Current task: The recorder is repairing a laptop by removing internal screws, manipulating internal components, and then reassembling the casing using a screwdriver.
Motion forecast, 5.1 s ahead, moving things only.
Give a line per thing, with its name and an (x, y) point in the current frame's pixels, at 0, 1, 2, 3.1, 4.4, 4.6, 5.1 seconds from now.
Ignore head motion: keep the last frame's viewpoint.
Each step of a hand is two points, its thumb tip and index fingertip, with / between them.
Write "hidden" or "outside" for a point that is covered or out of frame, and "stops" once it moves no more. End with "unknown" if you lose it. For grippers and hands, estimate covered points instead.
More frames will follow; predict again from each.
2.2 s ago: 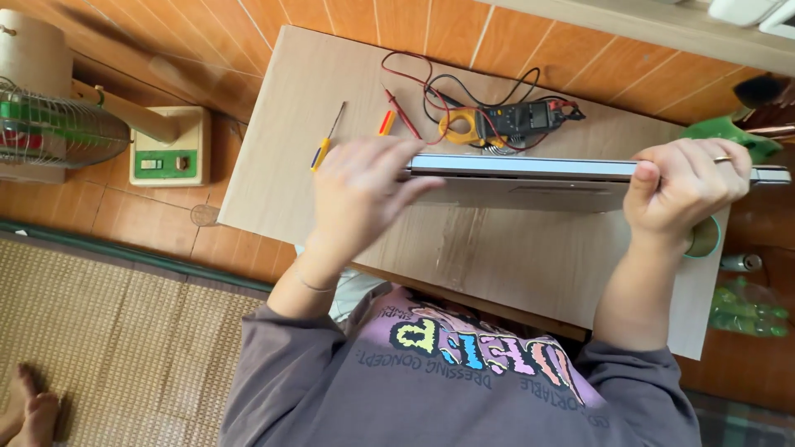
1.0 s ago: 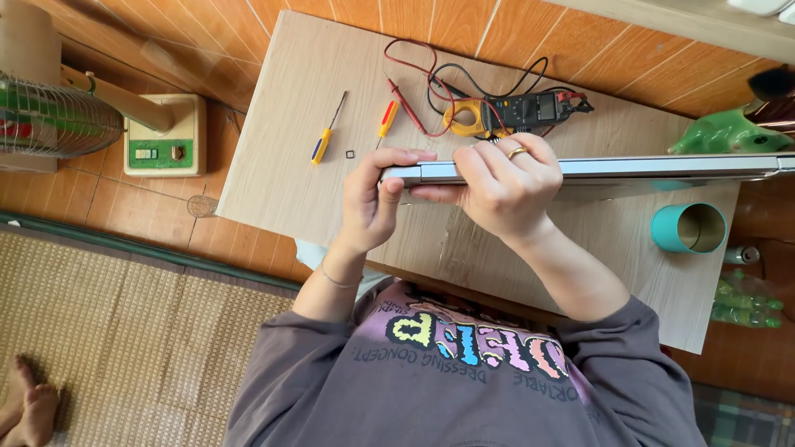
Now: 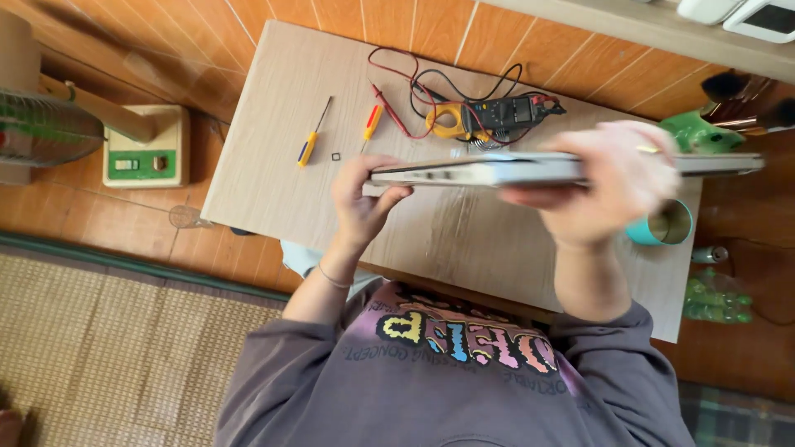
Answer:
silver laptop: (547, 170) (710, 270) (717, 258) (670, 240) (474, 159) (496, 152) (506, 154)
left hand: (415, 192)/(394, 165) (549, 223)/(536, 122) (689, 336)/(750, 277) (522, 169)/(533, 152) (410, 233)/(420, 235) (431, 218)/(444, 224) (439, 213)/(453, 220)
right hand: (500, 187)/(561, 149) outside (774, 382)/(777, 312) outside/(794, 313) (386, 63)/(421, 62) (427, 51)/(457, 61) (431, 69)/(467, 78)

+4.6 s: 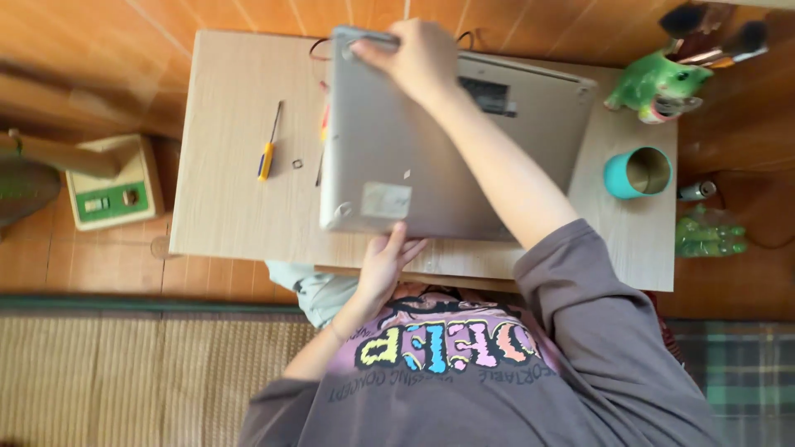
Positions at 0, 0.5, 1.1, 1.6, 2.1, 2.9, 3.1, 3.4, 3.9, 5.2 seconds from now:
silver laptop: (450, 147) (465, 142) (463, 153) (475, 150) stops
small clear plastic screw container: (676, 107) (676, 107) (676, 107) (676, 107) (689, 126) (710, 139) (708, 145) (578, 153) (446, 147) (450, 136)
left hand: (398, 225)/(415, 224) (408, 214)/(425, 215) (405, 223)/(434, 239) (453, 261)/(464, 252) (471, 260)/(482, 249) (467, 260)/(477, 250) (471, 259)/(479, 249) (473, 253)/(482, 242) (394, 172)/(388, 151) (322, 134)/(313, 132)
right hand: (351, 51)/(389, 53) (367, 63)/(410, 63) (360, 85)/(385, 74) (595, 199)/(618, 181) (689, 135)/(722, 117) (713, 152)/(735, 138) (708, 158)/(740, 135) (586, 169)/(609, 135) (454, 163)/(458, 133) (456, 147)/(461, 125)

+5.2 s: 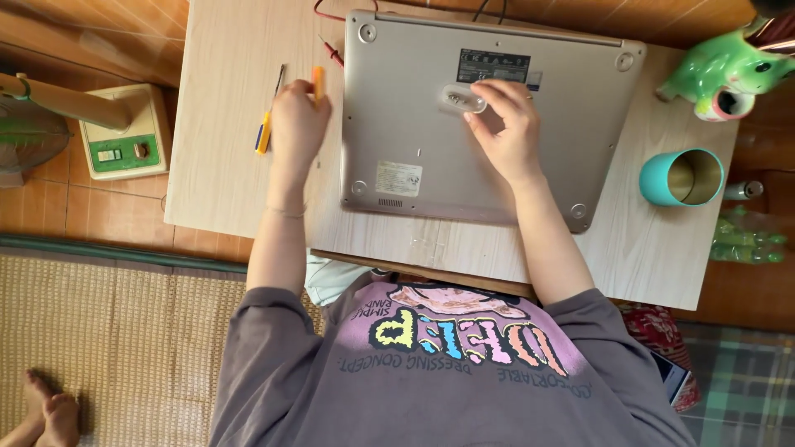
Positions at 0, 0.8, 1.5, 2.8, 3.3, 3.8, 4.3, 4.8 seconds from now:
red and yellow screwdriver: (318, 99) (379, 106) (406, 133) (396, 123) (397, 124) (398, 131) (388, 122) (376, 110)
small clear plastic screw container: (462, 101) (472, 99) (473, 91) (471, 90) (470, 90) (469, 90) (470, 90) (492, 86)
tiny dark screw: hidden hidden hidden hidden hidden hidden (452, 93) (449, 77)
left hand: (320, 92)/(311, 89) (379, 103)/(383, 93) (415, 130)/(407, 118) (403, 122)/(398, 111) (406, 124)/(399, 114) (407, 127)/(399, 119) (397, 122)/(389, 113) (380, 114)/(376, 102)
right hand: (467, 114)/(475, 88) (474, 119)/(481, 92) (472, 120)/(479, 92) (469, 120)/(477, 91) (467, 120)/(476, 90) (467, 120)/(476, 91) (468, 119)/(477, 90) (487, 113)/(500, 84)

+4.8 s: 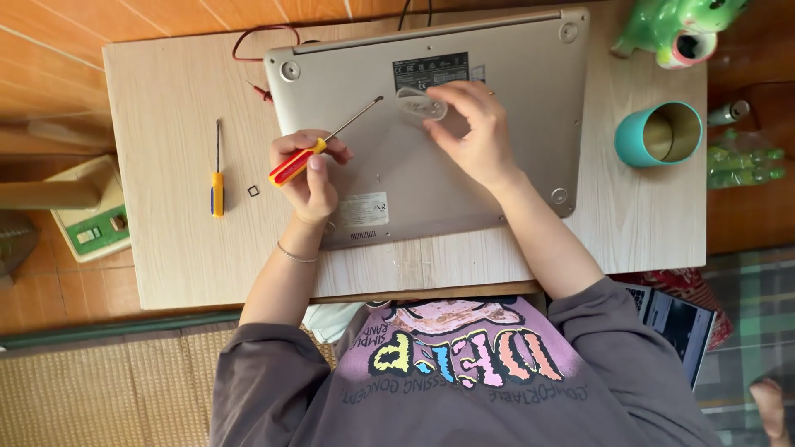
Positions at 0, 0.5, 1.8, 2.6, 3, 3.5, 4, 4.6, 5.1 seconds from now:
red and yellow screwdriver: (316, 149) (313, 146) (225, 113) stops
small clear plastic screw container: (421, 104) (642, 36) (609, 67) stops
tiny dark screw: (379, 98) (380, 92) (265, 48) stops
left hand: (318, 156)/(311, 143) (317, 154)/(308, 141) (222, 114)/(224, 106) (234, 110)/(231, 107) stops
right hand: (432, 120)/(435, 91) (623, 59)/(655, 33) (321, 59)/(305, 47) (307, 60)/(275, 44) (308, 60)/(277, 46) (309, 62)/(279, 48) (311, 63)/(278, 49) stops

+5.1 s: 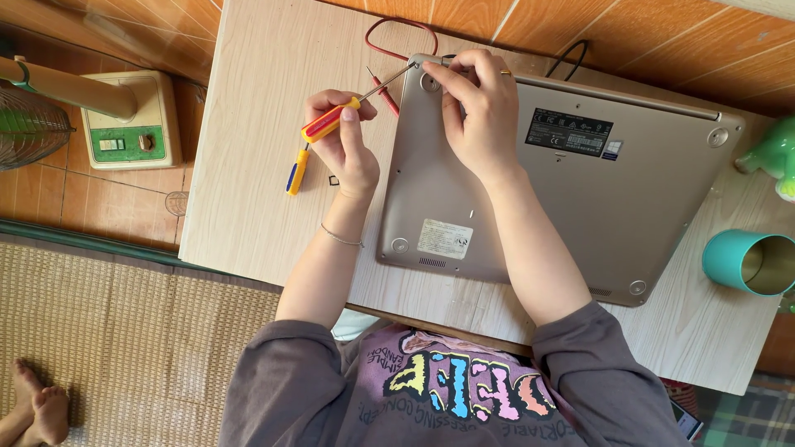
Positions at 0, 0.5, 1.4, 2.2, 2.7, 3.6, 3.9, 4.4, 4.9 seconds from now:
red and yellow screwdriver: (349, 107) (351, 105) (307, 103) (378, 126) (393, 61) (412, 56) (414, 56) stops
left hand: (349, 107)/(345, 100) (350, 103)/(348, 100) (307, 101)/(305, 91) (379, 133)/(376, 117) (401, 40)/(376, 56) (425, 33)/(379, 48) (441, 54)/(421, 42) (449, 33)/(428, 26) (422, 18)/(394, 25)
right hand: (450, 90)/(426, 69) (449, 93)/(420, 64) (436, 101)/(433, 70) (435, 96)/(462, 53) (435, 95)/(460, 52) (433, 95)/(459, 52) (437, 90)/(463, 45) stops

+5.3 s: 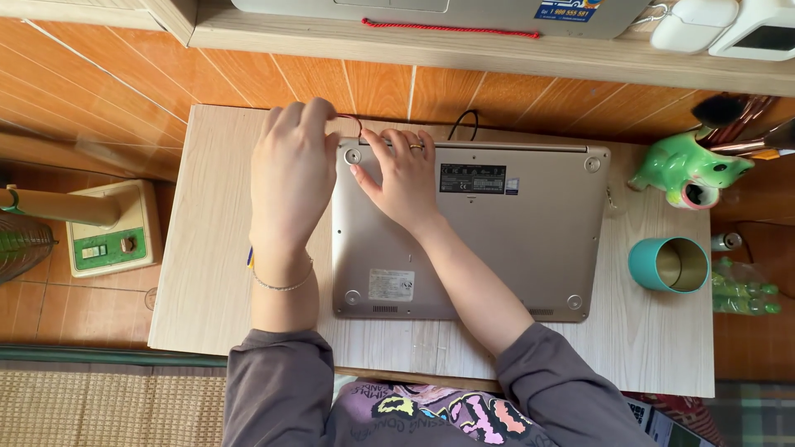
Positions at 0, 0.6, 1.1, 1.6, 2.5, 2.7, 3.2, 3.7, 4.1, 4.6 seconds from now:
left hand: (332, 130)/(325, 120) (315, 119)/(296, 131) (314, 120)/(296, 127) (317, 121)/(301, 123) (326, 129)/(313, 112) (313, 129)/(305, 128) (316, 137)/(313, 133) (303, 136)/(296, 137) (300, 120)/(280, 124) (308, 127)/(290, 130)

